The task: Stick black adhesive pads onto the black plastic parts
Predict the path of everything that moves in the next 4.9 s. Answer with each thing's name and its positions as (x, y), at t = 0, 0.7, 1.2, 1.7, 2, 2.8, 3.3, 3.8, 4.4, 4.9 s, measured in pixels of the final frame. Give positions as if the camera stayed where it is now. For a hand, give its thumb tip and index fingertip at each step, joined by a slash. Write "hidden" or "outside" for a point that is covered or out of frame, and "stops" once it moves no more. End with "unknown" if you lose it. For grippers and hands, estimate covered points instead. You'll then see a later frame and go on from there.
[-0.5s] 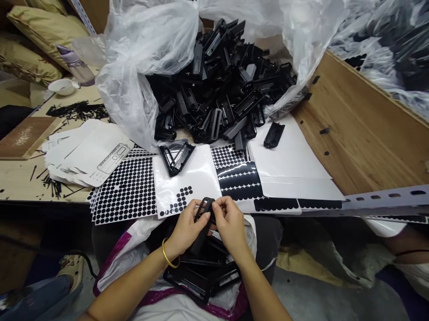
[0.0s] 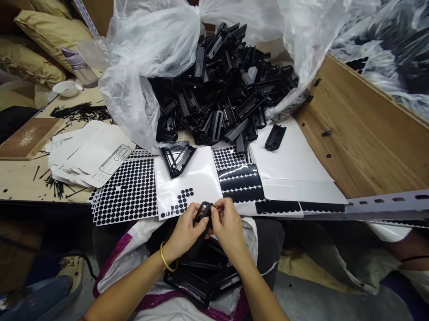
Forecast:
black plastic part: (184, 159) (191, 156) (204, 204) (204, 205) (208, 208) (213, 206) (212, 205) (209, 203) stops
left hand: (210, 220)/(208, 215) (190, 162)/(189, 165) (202, 200)/(204, 202) (203, 201)/(204, 203) (206, 203)/(208, 207) (209, 208)/(213, 200) (210, 210)/(214, 200) (207, 209)/(211, 197) (207, 208)/(211, 196) (208, 210)/(210, 193)
right hand: (218, 205)/(219, 206) (196, 193)/(196, 196) (209, 201)/(209, 206) (210, 202)/(210, 207) (225, 204)/(224, 207) (246, 210)/(245, 216) (250, 211)/(251, 217) (213, 211)/(214, 217) stops

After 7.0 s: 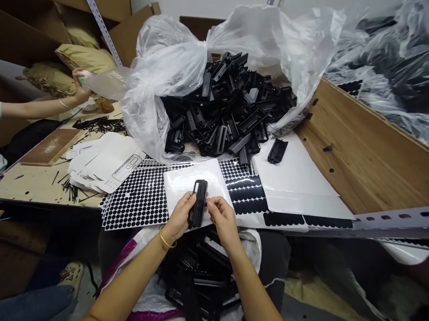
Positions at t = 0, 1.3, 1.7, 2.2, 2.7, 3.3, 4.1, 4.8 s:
black plastic part: (198, 203) (210, 222) (213, 230) (214, 231) (215, 233) (213, 231) (211, 228) hidden
left hand: (199, 192)/(202, 196) (211, 205)/(215, 204) (217, 214)/(218, 205) (217, 215)/(219, 207) (220, 217)/(222, 209) (218, 216)/(219, 208) (220, 228)/(219, 216) (204, 139)/(205, 127)
right hand: (209, 201)/(209, 206) (266, 219)/(268, 227) (275, 218)/(275, 224) (268, 220)/(267, 220) (230, 214)/(233, 222) (225, 210)/(226, 217) (230, 212)/(233, 211) (216, 219)/(215, 223)

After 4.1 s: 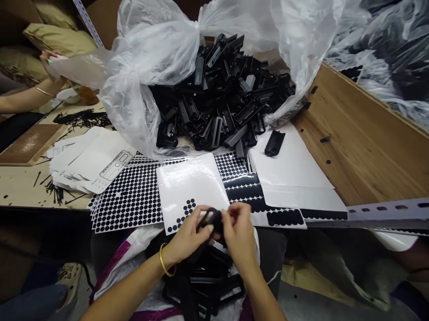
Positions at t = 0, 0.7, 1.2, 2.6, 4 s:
black plastic part: hidden hidden (184, 151) (206, 209) (216, 214)
left hand: (216, 226)/(215, 213) (198, 132)/(199, 119) (178, 178)/(188, 168) (207, 205)/(209, 204) (215, 213)/(219, 203)
right hand: (227, 209)/(229, 208) (211, 216)/(211, 221) (188, 204)/(188, 202) (213, 207)/(213, 212) (219, 220)/(224, 228)

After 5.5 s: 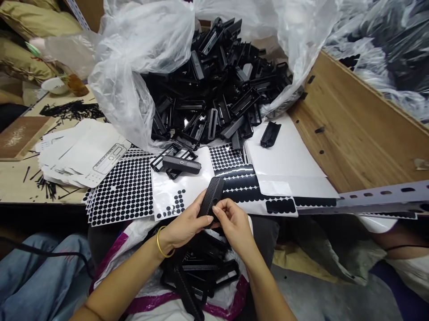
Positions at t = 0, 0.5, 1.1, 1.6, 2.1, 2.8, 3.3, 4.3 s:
black plastic part: (210, 202) (200, 236) hidden hidden hidden hidden hidden hidden
black plastic part: (182, 165) (182, 165) (178, 161) (200, 203) (199, 202) (205, 213) (211, 218) (210, 220)
left hand: (216, 218)/(216, 186) (198, 220)/(208, 194) (182, 161)/(178, 164) (200, 194)/(203, 194) (200, 193)/(202, 193) (209, 200)/(210, 201) (214, 203)/(216, 199) (217, 208)/(217, 197)
right hand: (214, 205)/(216, 212) (239, 197)/(241, 198) (186, 206)/(185, 209) (207, 199)/(209, 207) (205, 201)/(207, 209) (270, 207)/(270, 208) (262, 210)/(266, 220) (227, 203)/(232, 204)

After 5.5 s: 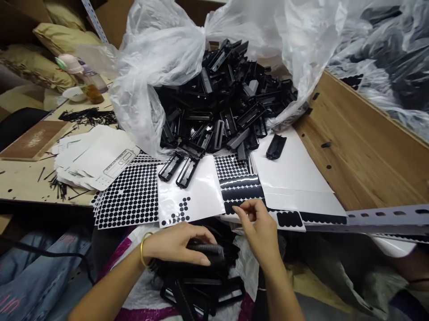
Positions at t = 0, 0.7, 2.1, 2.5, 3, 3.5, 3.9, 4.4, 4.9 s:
black plastic part: (187, 171) (186, 182) (207, 206) (208, 208) (215, 209) (213, 210) (213, 210) (209, 209) (214, 264)
left hand: (212, 259)/(218, 245) (186, 176)/(186, 188) (208, 202)/(211, 201) (211, 207)/(215, 201) (214, 211)/(219, 202) (213, 212)/(218, 200) (213, 214)/(219, 201) (213, 222)/(217, 198) (201, 262)/(219, 241)
right hand: (234, 205)/(240, 210) (193, 199)/(191, 200) (279, 220)/(277, 216) (283, 223)/(286, 233) (220, 219)/(224, 215) (218, 217)/(222, 216) (217, 217)/(223, 216) (216, 217)/(218, 218) (232, 206)/(235, 207)

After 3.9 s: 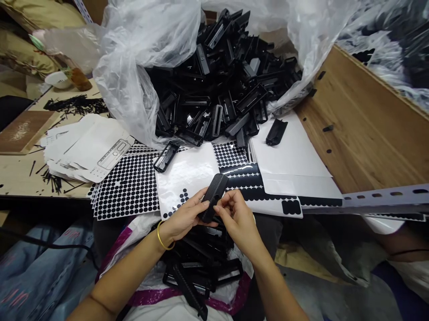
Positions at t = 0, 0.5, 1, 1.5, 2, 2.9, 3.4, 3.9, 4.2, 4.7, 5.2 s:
black plastic part: (213, 197) (209, 197) (214, 249) hidden hidden hidden hidden hidden hidden hidden hidden
black plastic part: (166, 156) (166, 156) (166, 156) (172, 155) (206, 195) (172, 157) (195, 175) (206, 183) (209, 186) (208, 191) (213, 199)
white sheet with a few round black pads: (188, 179) (188, 179) (188, 179) (188, 179) (188, 179) (197, 169) stops
left hand: (213, 201)/(218, 188) (213, 209)/(217, 186) (202, 247)/(219, 227) (174, 160)/(172, 163) (206, 193)/(210, 190) (173, 153)/(176, 152) (200, 171)/(201, 163) (213, 181)/(211, 170) (215, 183)/(213, 175) (211, 188)/(209, 183) (218, 195)/(217, 189)
right hand: (217, 204)/(223, 203) (216, 204)/(218, 205) (232, 193)/(235, 193) (193, 205)/(191, 209) (213, 191)/(213, 196) (207, 179)/(212, 167) (228, 191)/(228, 181) (242, 203)/(241, 194) (238, 204)/(236, 196) (297, 213)/(292, 207) (280, 202)/(280, 201)

